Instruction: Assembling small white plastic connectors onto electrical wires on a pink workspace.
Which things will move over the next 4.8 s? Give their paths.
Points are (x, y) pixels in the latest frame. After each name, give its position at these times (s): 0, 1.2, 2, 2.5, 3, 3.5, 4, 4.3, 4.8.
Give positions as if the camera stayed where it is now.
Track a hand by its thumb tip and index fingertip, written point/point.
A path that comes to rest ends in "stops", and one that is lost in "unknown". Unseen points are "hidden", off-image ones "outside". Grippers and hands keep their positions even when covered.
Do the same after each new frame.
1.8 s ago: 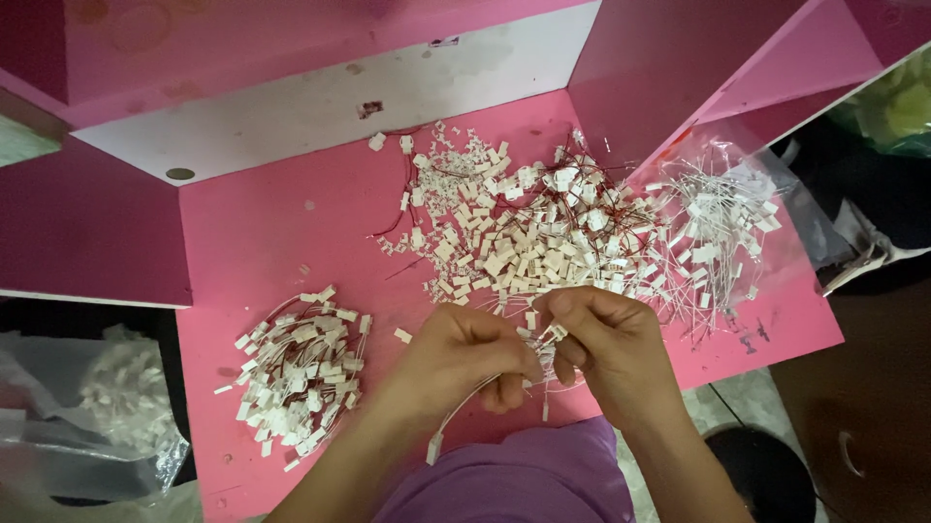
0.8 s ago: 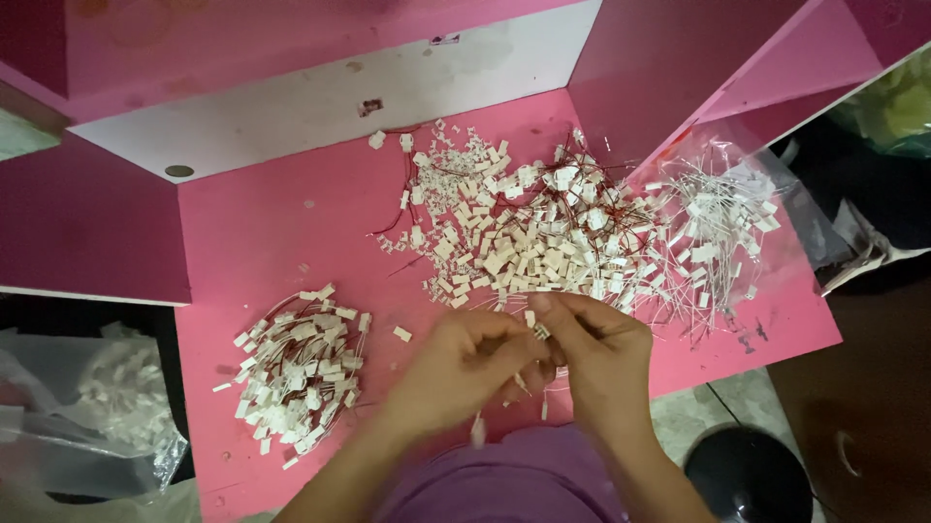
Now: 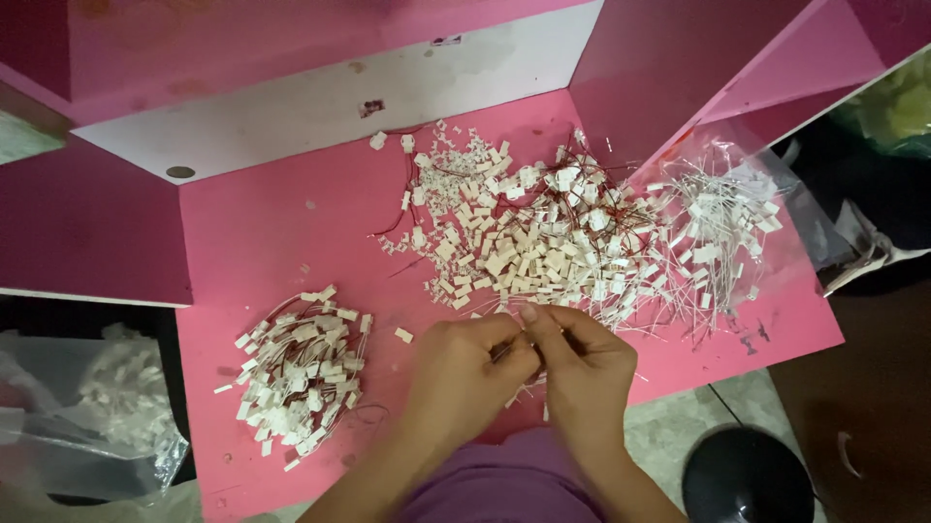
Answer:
white wire harness with connectors: (521, 363) (520, 370) (523, 353) (540, 338) (520, 324) stops
left hand: (530, 349)/(516, 355) (513, 346)/(513, 327) (513, 347)/(512, 331) (401, 282)/(403, 275) (439, 296)/(436, 289) (497, 325)/(515, 304) (500, 337)/(511, 317) (505, 339)/(511, 313) (501, 335)/(507, 308)
right hand: (537, 312)/(529, 318) (540, 319)/(535, 342) (530, 321)/(526, 348) (545, 320)/(537, 328) (520, 313)/(517, 328) (517, 315)/(504, 326) (527, 318)/(521, 316) (534, 314)/(524, 315) (533, 311)/(527, 315)

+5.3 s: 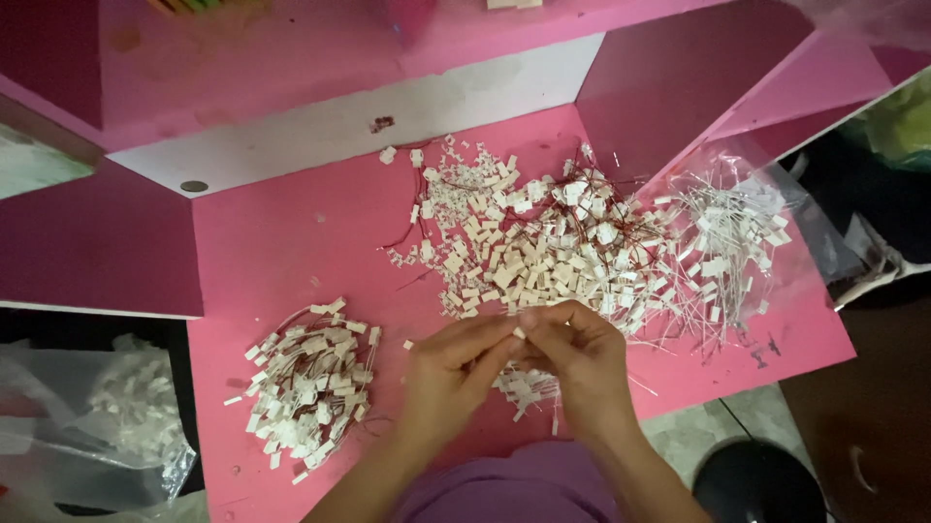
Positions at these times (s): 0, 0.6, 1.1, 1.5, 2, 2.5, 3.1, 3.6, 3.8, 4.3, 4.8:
white wire harness with connectors: (519, 334) (319, 338) hidden hidden hidden hidden hidden hidden hidden hidden hidden
red wires with white plug: (415, 214) (415, 214) (405, 201) (441, 208) (461, 296) (468, 389) (499, 392) (508, 368) (514, 351) (511, 338) (512, 341)
white connector housing: hidden hidden hidden (483, 269) (483, 291) hidden hidden hidden hidden hidden hidden
left hand: (512, 348)/(515, 321) (344, 330)/(337, 330) (414, 208)/(411, 201) (441, 235)/(439, 217) (471, 277)/(477, 273) (492, 307)/(507, 307) (523, 334)/(534, 344) (518, 342)/(529, 355) (510, 338)/(526, 345) (500, 333)/(514, 322) (495, 333)/(510, 338)
right hand: (533, 321)/(528, 324) (519, 285)/(523, 279) (503, 274)/(506, 259) (480, 236)/(464, 254) (484, 303)/(472, 309) (524, 340)/(508, 327) (547, 310)/(534, 320) (539, 316)/(520, 319) (539, 316)/(524, 318) (538, 319)/(519, 320) (536, 326)/(525, 322)

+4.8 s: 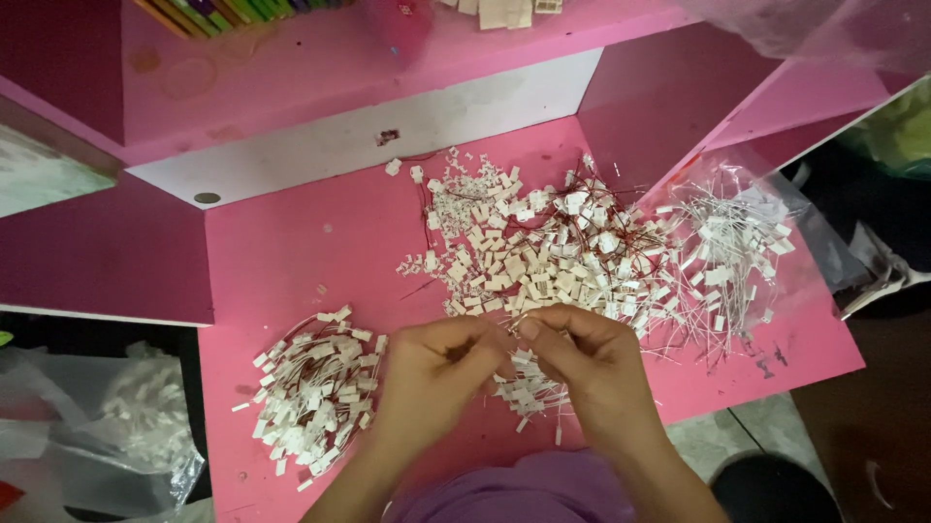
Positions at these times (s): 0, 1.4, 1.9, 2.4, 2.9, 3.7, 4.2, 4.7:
red wires with white plug: (505, 341) (507, 344) (492, 370) (503, 338) (500, 347) (553, 329) (507, 328) (478, 369)
white connector housing: hidden (541, 308) (527, 319) (515, 333) (513, 342) (558, 317) (537, 321) (515, 326)
left hand: (492, 337)/(507, 342) (495, 344)/(506, 356) (500, 335)/(512, 350) (502, 348)/(501, 347) (490, 349)/(497, 362) (427, 317)/(425, 309) (470, 318)/(469, 323) (502, 329)/(511, 314)
right hand: (533, 330)/(522, 327) (549, 320)/(537, 289) (537, 330)/(530, 300) (534, 328)/(517, 325) (526, 334)/(509, 332) (565, 306)/(553, 310) (517, 318)/(511, 333) (527, 313)/(518, 325)

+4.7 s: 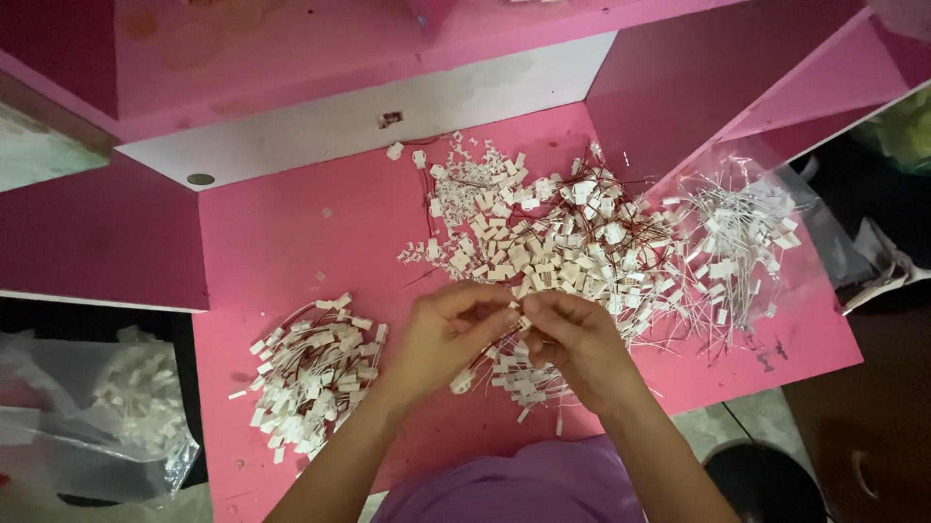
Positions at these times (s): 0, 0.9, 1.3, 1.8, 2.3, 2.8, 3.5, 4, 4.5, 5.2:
red wires with white plug: (482, 359) (568, 313) (553, 373) (554, 395) (567, 408) (557, 378) (508, 427) (540, 382) (536, 365) (541, 351)
white connector housing: (521, 317) hidden hidden hidden hidden hidden hidden (563, 303) (558, 317) (566, 327)
white wires with white plug: hidden hidden hidden hidden (477, 350) (488, 333) (507, 341) (495, 388) (489, 396) (498, 372)
left hand: (509, 319)/(518, 305) (523, 315)/(525, 298) (487, 335)/(488, 324) (471, 344)/(472, 330) (466, 356)/(467, 336) (482, 342)/(488, 345) (511, 311)/(518, 309) (530, 322)/(535, 327) (546, 330)/(552, 331) (536, 349)/(533, 353)
right hand: (534, 304)/(523, 316) (579, 292)/(575, 302) (563, 327)/(555, 342) (559, 357)/(553, 344) (566, 373)/(561, 342) (563, 361)/(563, 330) (507, 373)/(506, 385) (575, 307)/(559, 296) (581, 302)/(572, 306) (586, 303)/(568, 310)

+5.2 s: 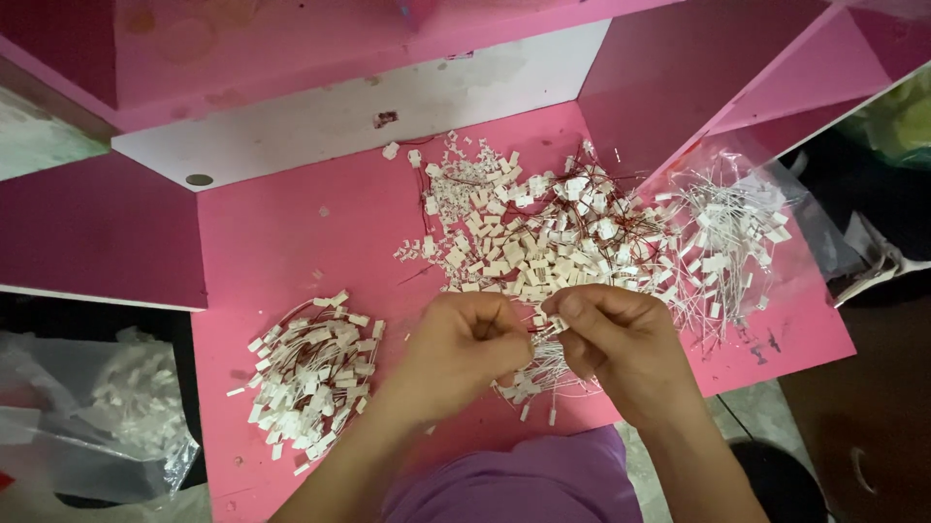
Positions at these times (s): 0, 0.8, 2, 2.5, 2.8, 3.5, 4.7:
red wires with white plug: (529, 349) (535, 338) (526, 401) (525, 327) (614, 323) (494, 326) (529, 321)
white connector housing: (554, 324) (541, 323) (552, 336) (543, 315) (611, 294) hidden (532, 315)
white wires with white plug: (487, 370) (501, 350) (459, 364) (505, 338) (556, 306) (488, 321) (516, 329)
left hand: (524, 347)/(522, 351) (534, 334)/(535, 346) (503, 324)/(509, 346) (491, 310)/(502, 328) (443, 313)/(443, 309) (474, 310)/(478, 306) (524, 329)/(522, 309)
right hand: (572, 300)/(556, 308) (547, 307)/(536, 306) (558, 292)/(550, 329) (571, 304)/(553, 299) (632, 285)/(617, 289) (514, 319)/(510, 320) (541, 304)/(541, 305)

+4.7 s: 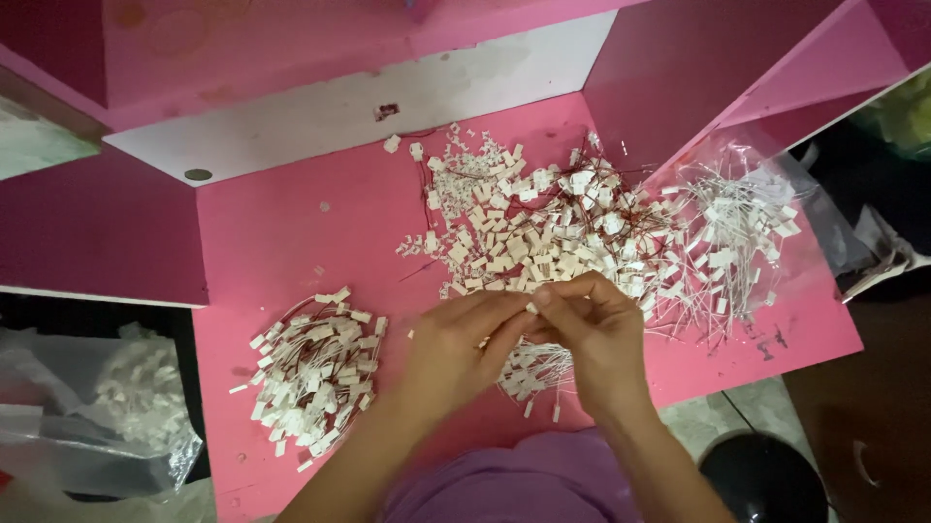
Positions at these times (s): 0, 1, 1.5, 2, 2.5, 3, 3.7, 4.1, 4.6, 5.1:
red wires with white plug: (433, 199) (433, 199) (454, 243) (502, 282) (495, 316) (552, 292) (550, 296) stops
white connector housing: hidden hidden hidden (528, 327) (557, 320) (594, 311) (589, 324) (584, 309) (579, 304) (564, 298)
left hand: (524, 322)/(522, 302) (442, 231)/(420, 231) (454, 246)/(456, 237) (483, 268)/(502, 267) (499, 260)/(511, 258) (548, 291)/(554, 287) (556, 308)/(557, 305) (538, 308)/(542, 310) (541, 329)/(536, 334) (541, 316)/(540, 321)
right hand: (541, 298)/(541, 299) (573, 272)/(570, 267) (515, 281)/(526, 269) (512, 301)/(504, 313) (505, 339)/(497, 347) (589, 280)/(575, 267) (583, 287)/(571, 283) (596, 282)/(584, 273) (597, 288)/(576, 260) (587, 291)/(563, 274)

